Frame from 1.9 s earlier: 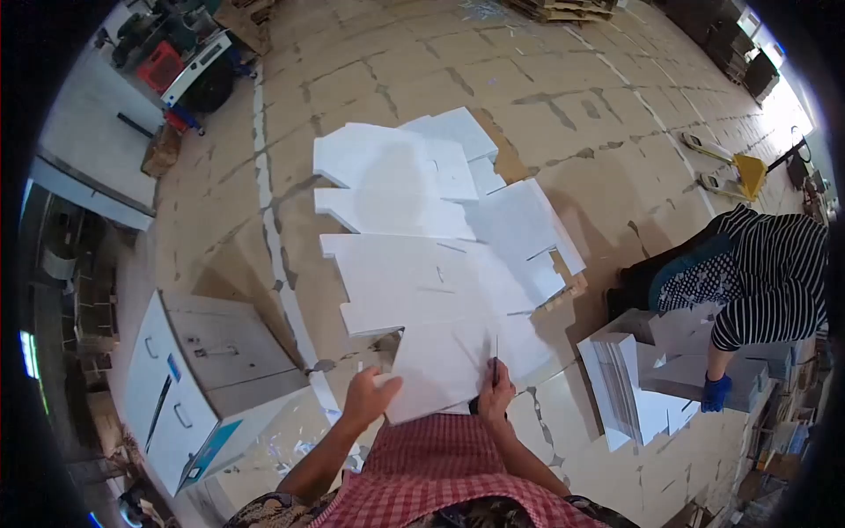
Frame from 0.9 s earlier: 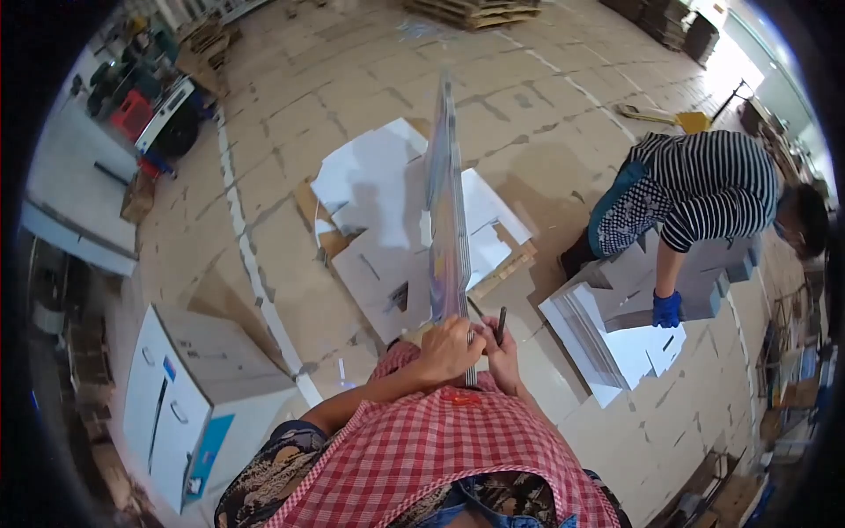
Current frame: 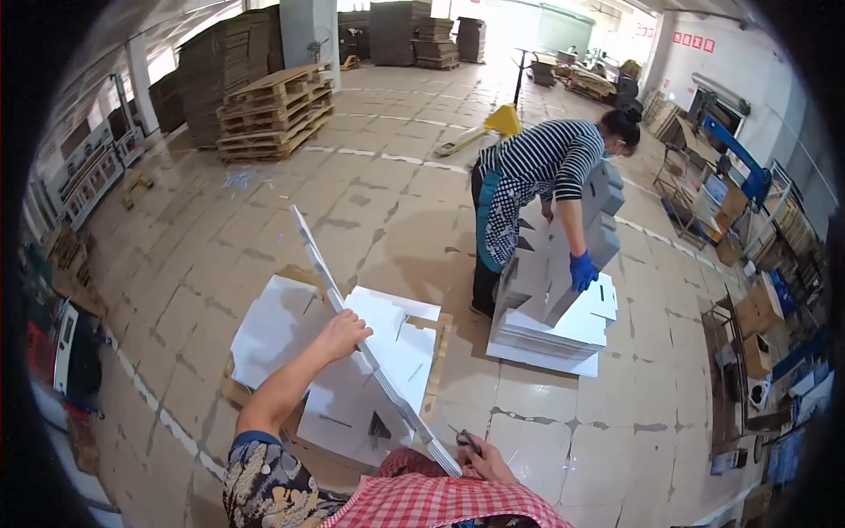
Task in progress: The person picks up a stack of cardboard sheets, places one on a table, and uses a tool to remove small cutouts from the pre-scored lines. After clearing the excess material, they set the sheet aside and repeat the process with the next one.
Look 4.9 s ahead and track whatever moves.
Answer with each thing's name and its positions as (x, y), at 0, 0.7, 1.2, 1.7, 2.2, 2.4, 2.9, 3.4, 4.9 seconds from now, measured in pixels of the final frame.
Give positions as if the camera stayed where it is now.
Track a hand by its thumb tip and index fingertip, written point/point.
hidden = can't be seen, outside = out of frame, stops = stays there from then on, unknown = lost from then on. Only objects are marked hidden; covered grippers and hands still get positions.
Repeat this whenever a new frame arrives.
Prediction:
stack of printed die-cut cardboard sheets: (359, 337) (351, 340) (345, 341) (389, 435) outside outside hidden hidden hidden
thin metal T-handled poking tool: (467, 440) hidden hidden (586, 440) (657, 367) hidden hidden hidden hidden
left hand: (357, 342)/(365, 335) (330, 323)/(340, 314) (312, 317)/(323, 313) (337, 428)/(335, 418) outside unknown
right hand: (465, 450)/(459, 442) (440, 480)/(444, 457) (442, 477)/(449, 458) (580, 464)/(576, 449) (696, 370)/(686, 349) (639, 364)/(630, 343) unknown

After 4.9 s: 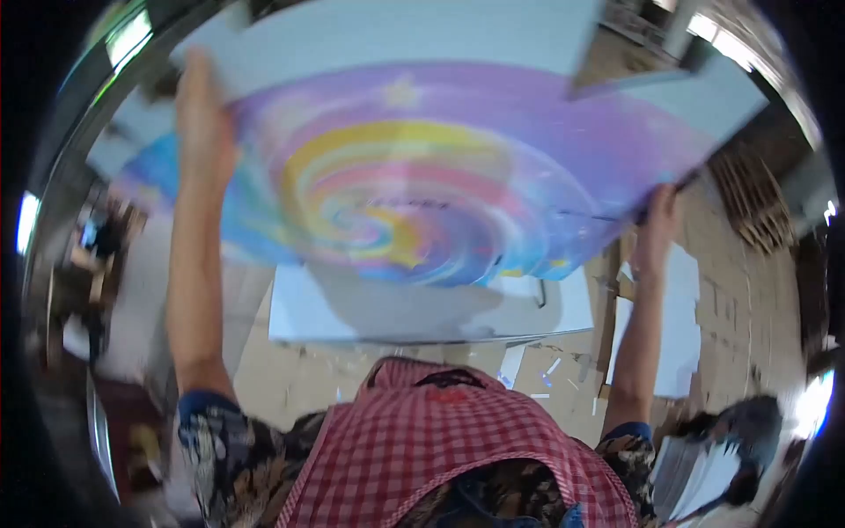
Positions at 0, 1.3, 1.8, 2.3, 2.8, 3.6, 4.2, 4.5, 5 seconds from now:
stack of printed die-cut cardboard sheets: (409, 178) (413, 201) (406, 230) (399, 276) (386, 281) stops
thin metal T-handled poking tool: hidden (684, 205) (619, 171) (586, 210) (536, 363) (451, 416) (440, 414) (420, 406) (472, 370)
left hand: (194, 56)/(223, 44) (316, 240)/(327, 231) (276, 320)/(305, 313) (297, 337)/(320, 352) (339, 395)/(353, 398) (405, 406)/(413, 406) (402, 402)/(411, 404) (404, 401)/(411, 402) (420, 401)/(427, 401)
right hand: (661, 185)/(652, 192) (674, 197)/(669, 189) (609, 175)/(603, 182) (577, 212)/(583, 207) (540, 373)/(531, 362) (465, 422)/(449, 406) (458, 420)/(444, 408) (440, 413)/(438, 407) (478, 376)/(476, 371)

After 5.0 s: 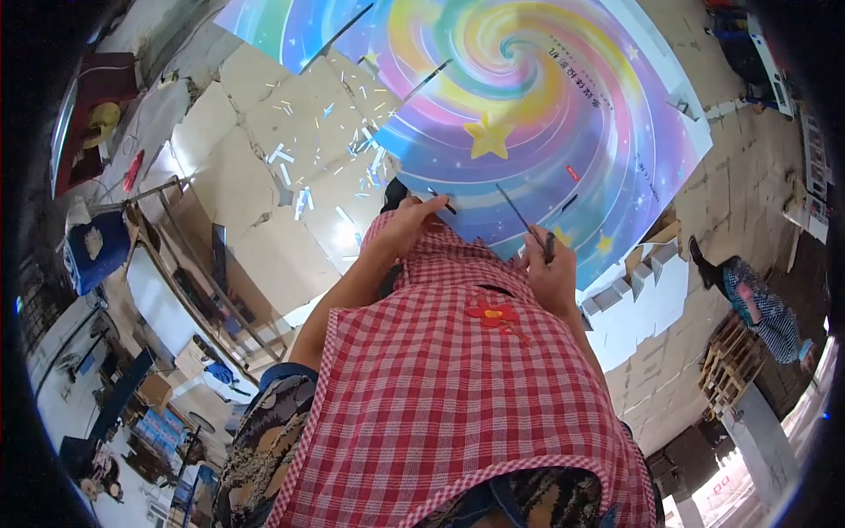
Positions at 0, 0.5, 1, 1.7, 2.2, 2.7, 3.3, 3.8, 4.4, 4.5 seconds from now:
stack of printed die-cut cardboard sheets: (502, 69) (513, 77) (518, 78) (520, 75) (510, 71) (511, 63) (507, 65) (471, 54) (490, 57) (477, 54)
thin metal T-handled poking tool: (527, 224) (550, 207) (532, 205) (519, 192) (498, 168) (487, 164) (566, 209) (459, 272) (513, 220) (471, 186)
left hand: (442, 199)/(445, 201) (452, 200)/(453, 198) (459, 198)/(455, 193) (460, 201)/(458, 194) (458, 198)/(456, 191) (462, 199)/(457, 189) (383, 143)/(364, 136) (403, 131)/(399, 139) (462, 185)/(458, 190) (445, 188)/(442, 189)
right hand: (529, 237)/(527, 228) (551, 216)/(542, 202) (534, 213)/(526, 196) (524, 213)/(523, 210) (499, 187)/(497, 182) (492, 183)/(494, 185) (566, 227)/(558, 213) (449, 273)/(455, 239) (504, 234)/(525, 203) (468, 207)/(476, 175)

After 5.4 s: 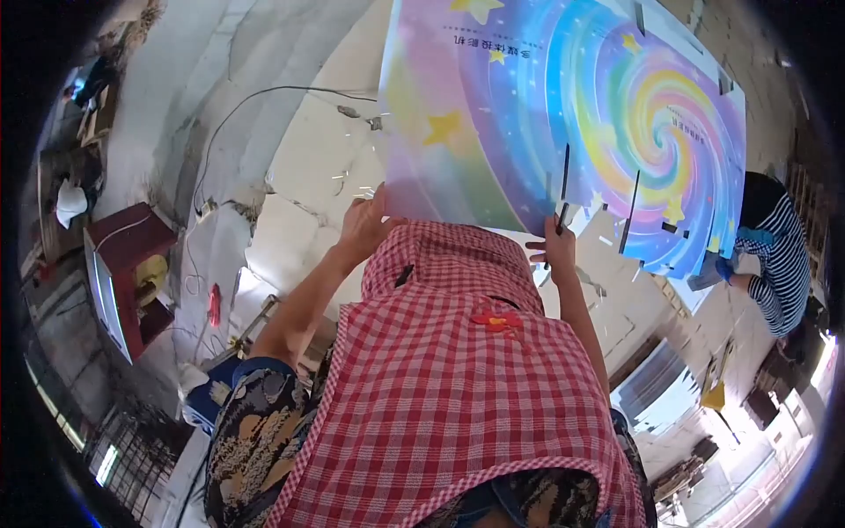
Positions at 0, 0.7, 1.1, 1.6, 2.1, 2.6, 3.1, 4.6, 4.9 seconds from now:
stack of printed die-cut cardboard sheets: (594, 119) (605, 120) (571, 90) (550, 92) (548, 99) (554, 105) (563, 115) hidden hidden
thin metal T-handled poking tool: (558, 222) (565, 232) (456, 225) (437, 205) (435, 201) (448, 187) (435, 175) (514, 185) (527, 220)
left hand: (403, 224)/(390, 189) (391, 203)/(385, 180) (418, 158)/(420, 157) (412, 166)/(418, 168) stops
right hand: (550, 217)/(543, 223) (559, 234)/(558, 234) (457, 235)/(465, 217) (432, 234)/(445, 202) (430, 219)/(445, 195) (443, 203)/(446, 192) (439, 201)/(443, 193) (509, 195)/(511, 199) (527, 232)/(530, 223)

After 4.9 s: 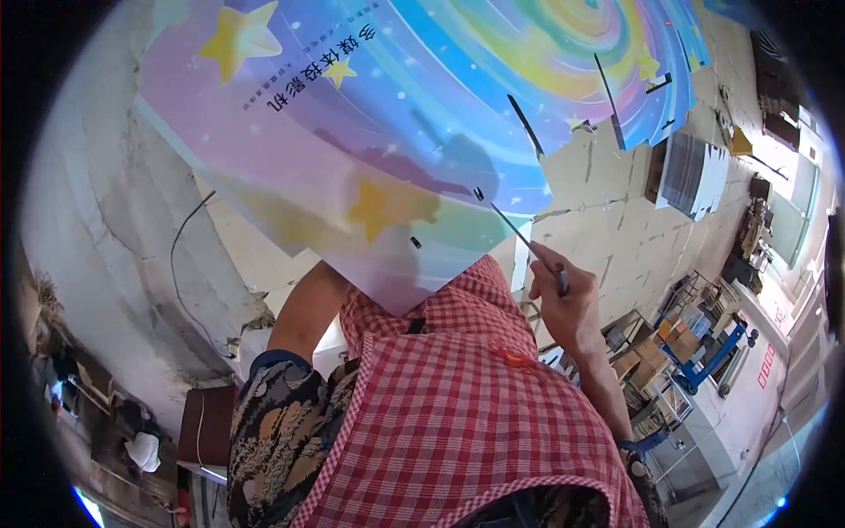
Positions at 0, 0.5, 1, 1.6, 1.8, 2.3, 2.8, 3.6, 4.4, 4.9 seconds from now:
thin metal T-handled poking tool: (531, 247) (489, 209) (522, 221) (586, 186) (589, 188) (550, 208) (538, 209) (527, 216) (548, 226) (474, 213)
right hand: (541, 266)/(535, 245) (495, 221)/(491, 211) (529, 236)/(517, 225) (595, 195)/(580, 185) (597, 196)/(580, 185) (563, 218)/(543, 203) (547, 218)/(529, 206) (519, 232)/(502, 209) (556, 240)/(533, 210) (500, 214)/(465, 202)

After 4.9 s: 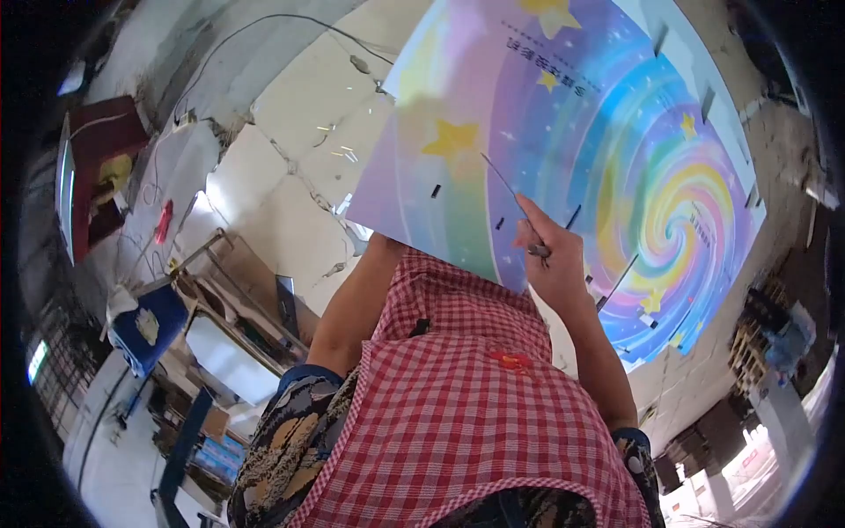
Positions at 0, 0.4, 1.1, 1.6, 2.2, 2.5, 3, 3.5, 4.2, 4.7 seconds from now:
thin metal T-handled poking tool: (518, 209) (500, 178) (504, 173) (462, 154) (492, 160) (476, 156) (565, 185) (578, 224) (570, 216) (551, 202)
right hand: (528, 229)/(523, 196) (515, 207)/(506, 174) (517, 197)/(506, 165) (495, 165)/(480, 142) (514, 179)/(500, 151) (497, 166)/(482, 146) (576, 200)/(567, 181) (590, 243)/(582, 220) (581, 236)/(574, 212) (572, 217)/(560, 193)

